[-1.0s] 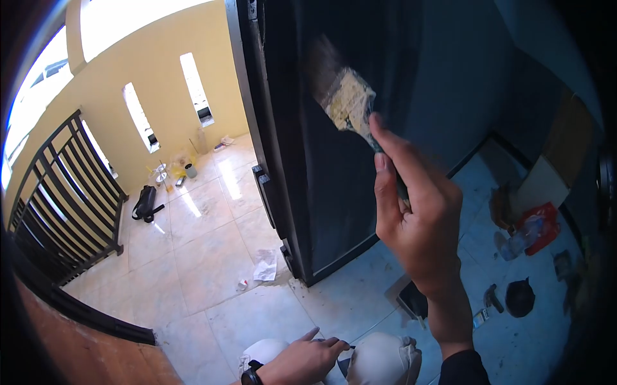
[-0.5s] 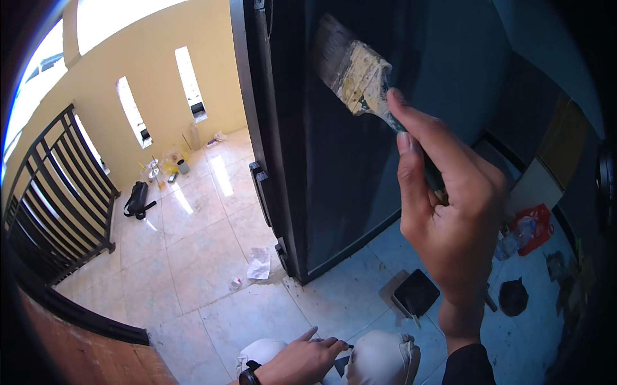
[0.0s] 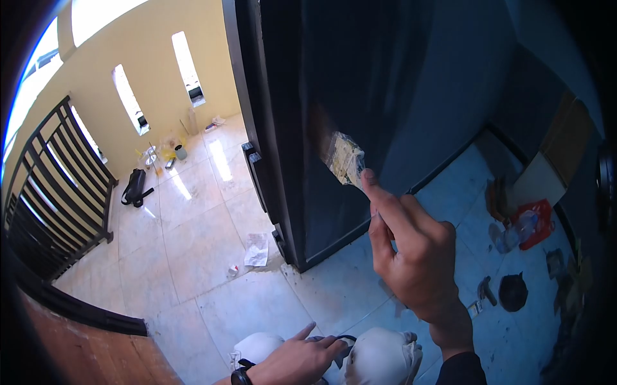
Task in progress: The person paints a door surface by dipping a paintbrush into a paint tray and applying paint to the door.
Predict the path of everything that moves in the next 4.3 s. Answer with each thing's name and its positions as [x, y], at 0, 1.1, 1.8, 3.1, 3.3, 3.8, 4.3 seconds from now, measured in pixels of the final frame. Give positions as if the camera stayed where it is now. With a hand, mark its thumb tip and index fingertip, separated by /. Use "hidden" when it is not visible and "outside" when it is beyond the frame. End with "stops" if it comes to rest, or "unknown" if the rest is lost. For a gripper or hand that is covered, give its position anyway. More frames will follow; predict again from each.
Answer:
wide paint-stained paintbrush: [355, 173] [371, 139] [439, 277] [446, 272] [446, 267] [446, 262] [454, 261]
left hand: [327, 358]/[339, 347] [326, 356]/[341, 343] [321, 337]/[327, 328] [334, 319]/[345, 313] [331, 320]/[343, 314] [327, 322]/[339, 316] [327, 324]/[338, 318]
right hand: [384, 216]/[368, 180] [407, 183]/[390, 146] [450, 284]/[450, 279] [452, 270]/[450, 270] [452, 264]/[450, 265] [452, 257]/[451, 258] [460, 252]/[460, 255]

